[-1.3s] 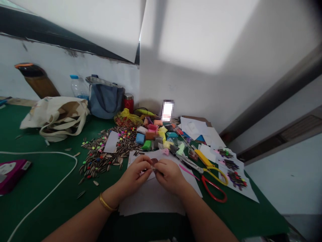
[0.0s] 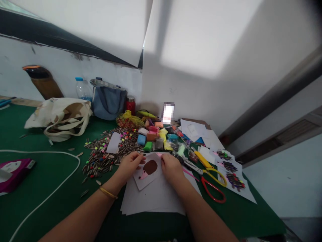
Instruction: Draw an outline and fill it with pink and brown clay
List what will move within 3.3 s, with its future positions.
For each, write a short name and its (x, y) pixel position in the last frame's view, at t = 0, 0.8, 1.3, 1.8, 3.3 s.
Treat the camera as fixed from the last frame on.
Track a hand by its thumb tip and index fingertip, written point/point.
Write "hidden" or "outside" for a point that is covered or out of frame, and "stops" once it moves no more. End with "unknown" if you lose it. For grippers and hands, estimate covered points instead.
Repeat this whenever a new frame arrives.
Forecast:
left hand: (146, 154)/(144, 159) (133, 148)/(132, 155) (135, 149)/(133, 156) (142, 154)/(140, 156) (147, 159)/(146, 168)
right hand: (164, 160)/(161, 161) (138, 165)/(139, 164) (151, 155)/(148, 154) (162, 163)/(162, 164) (192, 151)/(191, 152)

